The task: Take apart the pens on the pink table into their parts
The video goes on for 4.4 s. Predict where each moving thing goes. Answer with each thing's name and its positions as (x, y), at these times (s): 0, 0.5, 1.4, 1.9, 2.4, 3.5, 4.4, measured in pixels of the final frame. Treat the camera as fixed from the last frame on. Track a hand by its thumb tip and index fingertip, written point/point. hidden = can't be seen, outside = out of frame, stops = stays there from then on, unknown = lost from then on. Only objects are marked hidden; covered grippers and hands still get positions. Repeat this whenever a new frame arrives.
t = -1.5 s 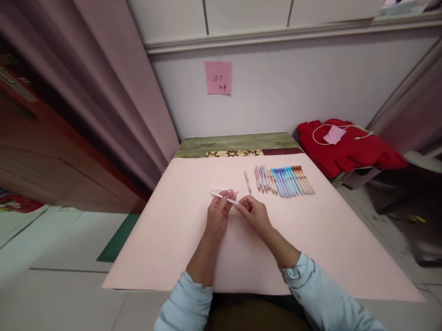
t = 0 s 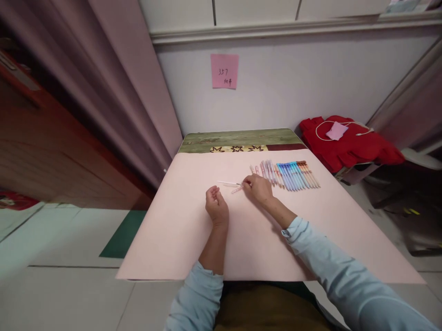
white pen refill: (230, 183) (224, 183) (224, 178) (228, 189) (223, 186) (266, 174) (243, 180)
pink patterned pen barrel: (237, 189) (237, 189) (237, 189) hidden hidden (242, 189) (225, 184)
translucent pen grip section: hidden hidden hidden hidden (239, 192) (259, 182) (254, 183)
left hand: (220, 192)/(217, 187) (220, 193)/(217, 188) (222, 191)/(220, 188) (230, 188)/(231, 188) (218, 185)/(218, 184) (239, 191)/(238, 191) (222, 185)/(221, 185)
right hand: (246, 183)/(246, 184) (235, 181)/(235, 182) (232, 179)/(234, 179) (238, 193)/(234, 194) (240, 193)/(237, 191) (265, 173)/(261, 174) (253, 183)/(252, 182)

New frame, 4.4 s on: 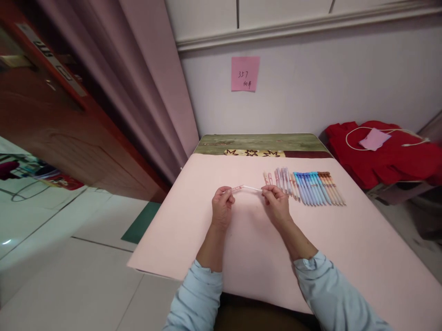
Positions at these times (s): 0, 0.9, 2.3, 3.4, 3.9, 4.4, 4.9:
pink patterned pen barrel: (234, 189) (233, 191) (233, 192) (235, 191) (233, 194) (233, 194) (275, 180)
translucent pen grip section: (264, 191) (251, 199) (249, 198) (248, 203) (249, 202) (245, 203) hidden
left hand: (231, 190)/(229, 190) (238, 191)/(238, 190) (236, 190)/(237, 191) (238, 192)/(238, 192) (235, 190)/(236, 192) (234, 189)/(233, 195) (234, 189)/(233, 190)
right hand: (264, 191)/(263, 190) (249, 199)/(252, 199) (248, 200)/(249, 201) (249, 198)/(248, 207) (246, 203)/(249, 205) (244, 205)/(245, 204) (273, 186)/(276, 186)

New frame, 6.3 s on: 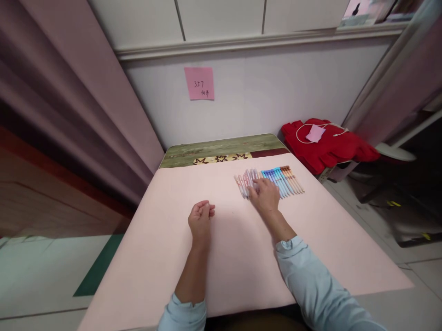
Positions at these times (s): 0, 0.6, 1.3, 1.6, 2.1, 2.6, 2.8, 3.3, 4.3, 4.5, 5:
left hand: (209, 204)/(208, 203) (209, 205)/(208, 204) (251, 199)/(243, 183) (245, 174)/(243, 169) (252, 166)/(256, 167) (249, 166)/(252, 163) (230, 172)/(230, 168) (191, 223)/(188, 210) stops
right hand: (251, 187)/(254, 182) (241, 195)/(240, 190) (257, 185)/(256, 179) (259, 182)/(258, 175) (266, 179)/(265, 170) (267, 179)/(264, 170) (255, 182)/(254, 175) (250, 190)/(251, 183) (256, 185)/(256, 179) stops

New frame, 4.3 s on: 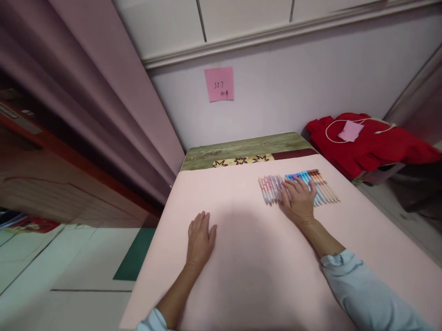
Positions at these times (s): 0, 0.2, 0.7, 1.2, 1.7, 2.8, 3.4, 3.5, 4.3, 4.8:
left hand: (214, 228)/(210, 215) (214, 227)/(210, 214) (215, 229)/(209, 214) (216, 227)/(211, 215) (213, 226)/(212, 215) (205, 226)/(205, 214) (192, 231)/(194, 222) (198, 235)/(199, 223) (218, 249)/(225, 236) (238, 214)/(236, 195)
right hand: (282, 191)/(282, 184) (286, 189)/(283, 184) (285, 190)/(284, 182) (300, 190)/(293, 181) (288, 191)/(286, 186) (267, 225)/(262, 220) (232, 270)/(228, 260) (244, 256)/(242, 242) (286, 255)/(281, 236) (266, 216)/(260, 204)

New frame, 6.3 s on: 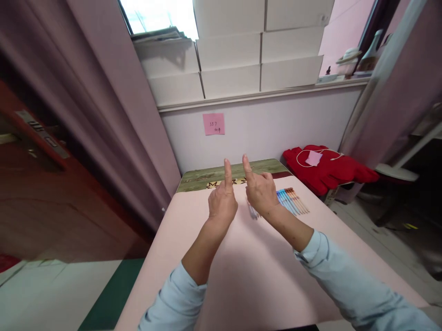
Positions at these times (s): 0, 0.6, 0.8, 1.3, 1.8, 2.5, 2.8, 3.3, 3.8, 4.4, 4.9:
pink patterned gel pen: (251, 206) (251, 206) (250, 204) (249, 199) (208, 210) (210, 209) (209, 209) (208, 208) (208, 208) (196, 207) (205, 206)
grey translucent pen grip section: hidden hidden hidden hidden hidden hidden hidden (214, 211) (214, 210) (223, 206) (222, 208)
left hand: (232, 192)/(225, 166) (212, 212)/(209, 209) (206, 210)/(204, 208) (196, 205)/(195, 203) (203, 203)/(205, 203) (205, 201)/(207, 202) (205, 201)/(207, 203) (205, 202)/(207, 203) (204, 202)/(206, 203) (198, 202)/(198, 203) (207, 202)/(207, 206)
right hand: (254, 185)/(245, 158) (259, 210)/(260, 212) (252, 213)/(256, 213) (247, 206)/(250, 208) (211, 210)/(211, 217) (213, 205)/(213, 216) (212, 207)/(214, 215) (211, 210)/(215, 215) (211, 211)/(216, 212) (223, 206)/(226, 214) (216, 215)/(220, 213)

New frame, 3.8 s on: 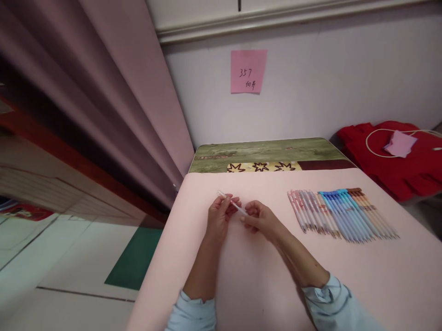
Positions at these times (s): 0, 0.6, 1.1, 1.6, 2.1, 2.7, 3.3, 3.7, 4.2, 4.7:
pale pink gel pen: hidden hidden hidden hidden (295, 198) (263, 195) (244, 208) (242, 207) (237, 203) (236, 202)
pink patterned gel pen: (232, 202) (216, 198) (228, 200) (232, 200) (233, 204) (237, 208) hidden hidden hidden hidden
grey translucent pen grip section: (244, 212) (256, 205) (253, 207) (251, 210) (248, 213) (248, 213) hidden hidden hidden hidden
white pen refill with dark tip: hidden (231, 207) (239, 210) (250, 210) (260, 210) (260, 210) hidden hidden hidden hidden
left hand: (230, 198)/(231, 197) (219, 196)/(218, 195) (233, 198)/(231, 201) (235, 202)/(231, 207) (231, 203)/(232, 202) (234, 198)/(236, 196) (246, 204)/(245, 199) (238, 201)/(239, 195) (235, 198)/(233, 198) (234, 198)/(232, 198)
right hand: (241, 214)/(245, 212) (255, 205)/(259, 217) (245, 216)/(249, 212) (252, 207)/(253, 213) (297, 209)/(305, 206) (276, 203)/(275, 206) (252, 209)/(253, 215) (245, 206)/(241, 220) (246, 204)/(245, 217) (243, 212)/(247, 211)

